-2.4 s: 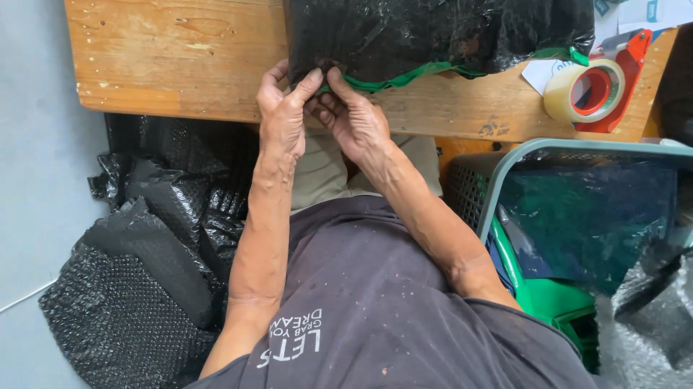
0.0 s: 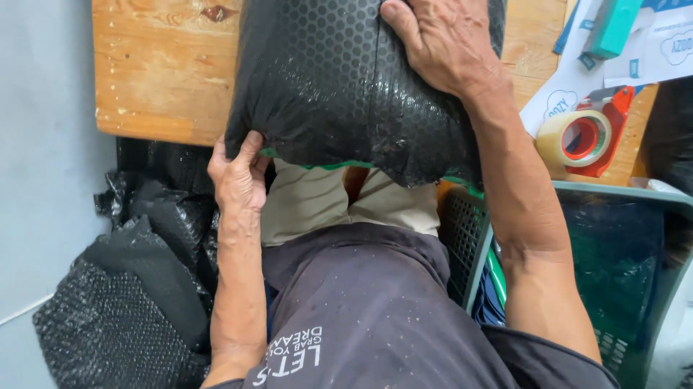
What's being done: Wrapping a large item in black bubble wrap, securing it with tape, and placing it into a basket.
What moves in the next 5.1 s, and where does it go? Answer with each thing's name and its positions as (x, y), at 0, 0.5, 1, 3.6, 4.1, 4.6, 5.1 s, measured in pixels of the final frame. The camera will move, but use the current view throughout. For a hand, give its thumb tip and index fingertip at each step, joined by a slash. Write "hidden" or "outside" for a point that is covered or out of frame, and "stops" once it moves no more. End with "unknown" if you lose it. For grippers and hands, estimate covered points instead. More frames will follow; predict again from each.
large black bubble-wrapped package: (363, 76) (362, 93) (359, 63) hidden (305, 55) (340, 39) (351, 49)
left hand: (259, 135)/(240, 121) (264, 140)/(246, 131) (270, 141)/(252, 128) (223, 22)/outside (98, 16)/(143, 27) outside/(76, 63) (312, 103)/outside

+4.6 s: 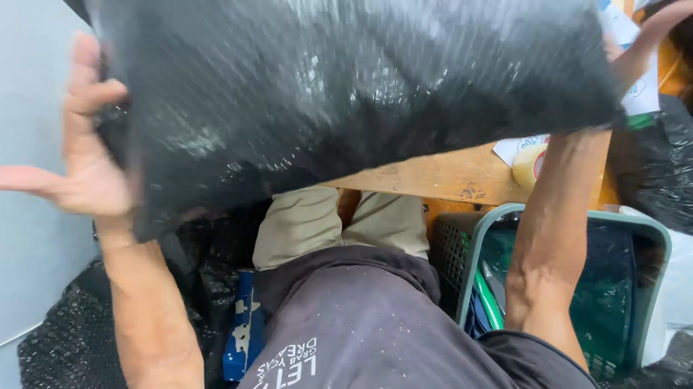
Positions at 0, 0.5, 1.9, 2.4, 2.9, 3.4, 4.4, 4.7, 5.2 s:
left hand: (7, 179)/(122, 97) (320, 131)/(270, 21) (305, 2)/outside (298, 28)/outside (317, 97)/(243, 18) (334, 153)/(262, 69) (198, 134)/(183, 144) (191, 145)/(174, 150) (235, 145)/(182, 120)
right hand: (682, 17)/outside (479, 76)/(520, 11) unknown

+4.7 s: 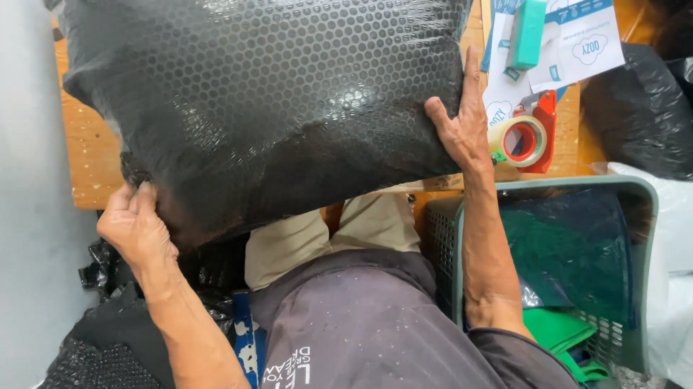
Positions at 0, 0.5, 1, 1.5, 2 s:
large black bubble-wrapped package: (276, 97) (282, 96) (283, 95) (288, 98) (298, 104)
left hand: (147, 183)/(132, 191) (182, 179)/(128, 161) (195, 178)/(156, 158) (185, 186)/(137, 163) (136, 200)/(147, 191)
right hand: (427, 102)/(472, 51) (410, 133)/(473, 69) (417, 118)/(473, 67) (411, 167)/(467, 79) (490, 39)/(462, 42)

